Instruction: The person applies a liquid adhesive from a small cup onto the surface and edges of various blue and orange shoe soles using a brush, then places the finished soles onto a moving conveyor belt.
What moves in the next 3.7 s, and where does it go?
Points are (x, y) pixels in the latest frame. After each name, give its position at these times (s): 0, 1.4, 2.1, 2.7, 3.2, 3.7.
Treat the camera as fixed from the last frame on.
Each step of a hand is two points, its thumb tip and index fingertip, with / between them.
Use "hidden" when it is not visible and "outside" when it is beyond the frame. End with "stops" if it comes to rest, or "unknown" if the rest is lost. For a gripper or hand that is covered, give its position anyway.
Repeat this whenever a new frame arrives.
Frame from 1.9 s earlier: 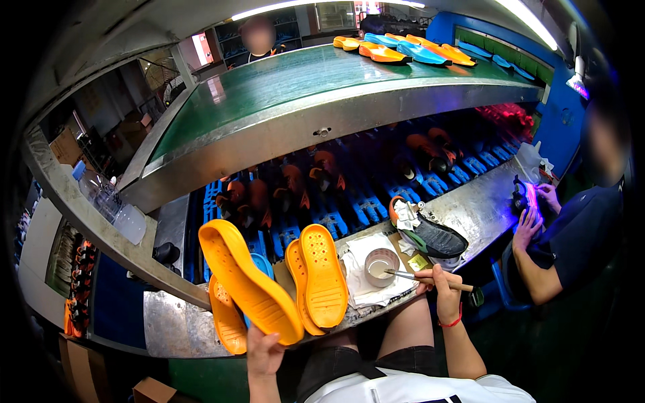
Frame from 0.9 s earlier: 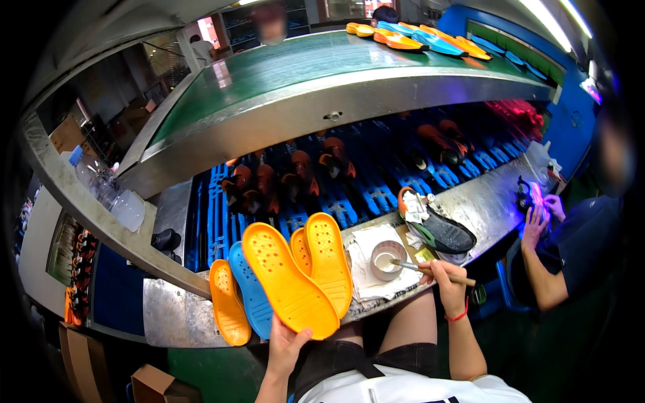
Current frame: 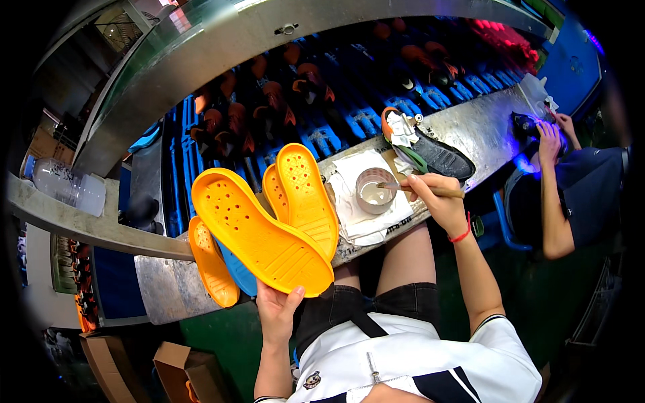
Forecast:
orange shoe sole: (260, 236) (251, 220) (274, 244) (292, 224) (300, 210) (290, 233)
wooden-handled glue brush: (420, 189) (431, 170) (414, 160) (419, 183) (414, 188) (414, 196)
left hand: (303, 288)/(275, 257) (287, 276)/(264, 246) (299, 297)/(286, 269) (323, 279)/(304, 249) (325, 265)/(304, 234) (317, 287)/(292, 256)
right hand: (412, 181)/(406, 183) (410, 165)/(402, 171) (397, 161)/(389, 169) (414, 172)/(403, 178) (417, 174)/(403, 180) (412, 184)/(399, 187)

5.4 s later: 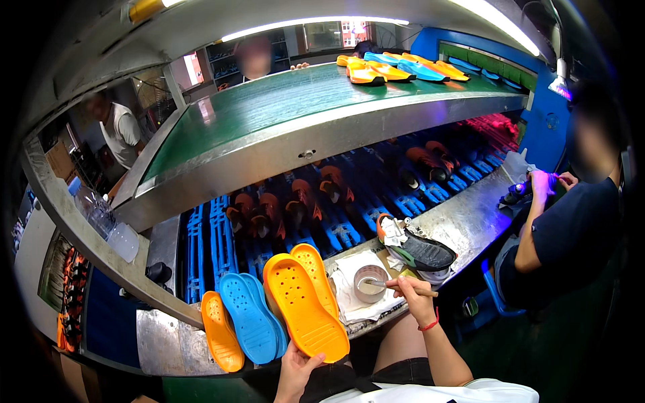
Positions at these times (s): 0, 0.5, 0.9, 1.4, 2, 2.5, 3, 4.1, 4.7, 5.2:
orange shoe sole: (305, 309) (304, 317) (307, 319) (308, 313) (305, 302) (298, 298) (294, 275) (300, 273) (309, 265) (284, 88)
wooden-handled glue brush: (400, 287) (401, 287) (399, 287) (396, 288) (404, 281) (402, 281) (409, 302) (389, 311) (416, 295) (433, 306)
left hand: (324, 354)/(309, 332) (324, 361)/(308, 338) (326, 361)/(310, 337) (325, 358)/(308, 332) (321, 349)/(306, 325) (320, 345)/(303, 320) (321, 319)/(304, 299) (325, 320)/(309, 300) (326, 321)/(302, 294) (287, 169)/(265, 155)
right hand: (401, 277)/(389, 284) (399, 278)/(387, 283) (394, 282)/(386, 283) (393, 282)/(384, 285) (400, 274)/(392, 278) (399, 274)/(391, 277) (406, 290)/(393, 295) (380, 304)/(376, 312) (425, 283)/(410, 293) (442, 295)/(426, 302)

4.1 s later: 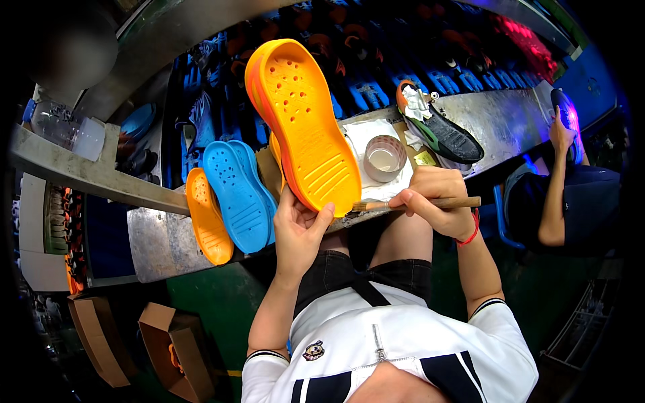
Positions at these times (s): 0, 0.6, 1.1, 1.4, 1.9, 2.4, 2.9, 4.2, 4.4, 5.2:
orange shoe sole: (305, 131) (327, 112) hidden hidden hidden hidden hidden hidden hidden hidden
orange shoe sole: (275, 151) (275, 151) (275, 151) (275, 151) (275, 151) (315, 150) (307, 186) (304, 201) stops
wooden-handled glue brush: (416, 205) (453, 193) (465, 212) (442, 215) (440, 212) (438, 211) (479, 126) (440, 200) stops
left hand: (332, 204)/(312, 176) (334, 206)/(305, 167) outside (319, 235)/(307, 220) (292, 197)/(283, 194) (296, 210)/(290, 183) (316, 243)/(302, 203) (326, 253)/(309, 217) stops
right hand: (407, 192)/(399, 202) (467, 180)/(445, 187) (478, 201)/(456, 204) (449, 200)/(431, 205) (445, 199)/(426, 205) (444, 197)/(425, 204) (508, 101)/(503, 66) (458, 187)/(442, 173) (454, 184)/(438, 173) (451, 184)/(435, 175)

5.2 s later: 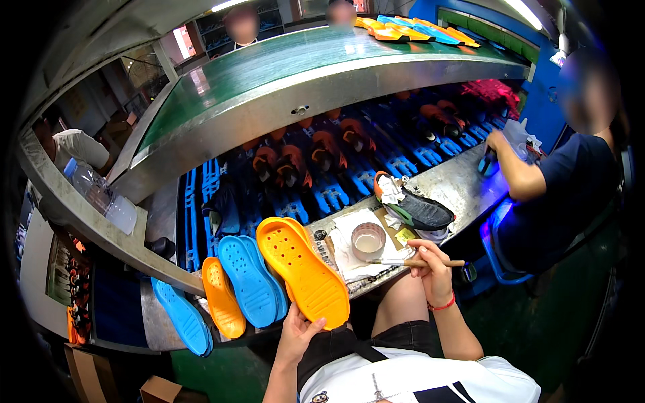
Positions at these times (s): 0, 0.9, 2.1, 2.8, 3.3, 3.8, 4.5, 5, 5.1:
orange shoe sole: (302, 273) (300, 279) outside (272, 256) (280, 248) (297, 219) stops
wooden-handled glue brush: (414, 263) (418, 271) (415, 239) (410, 230) (392, 235) (405, 232) (385, 252) stops
left hand: (325, 319)/(310, 293) (324, 326)/(311, 300) outside (308, 290)/(285, 273) (313, 283)/(292, 267) (325, 257)/(307, 241) stops
right hand: (424, 248)/(409, 244) (428, 258)/(413, 251) (426, 224)/(413, 219) (401, 223)/(399, 227) (382, 228)/(382, 235) (401, 221)/(395, 229) (377, 242)/(375, 252) stops

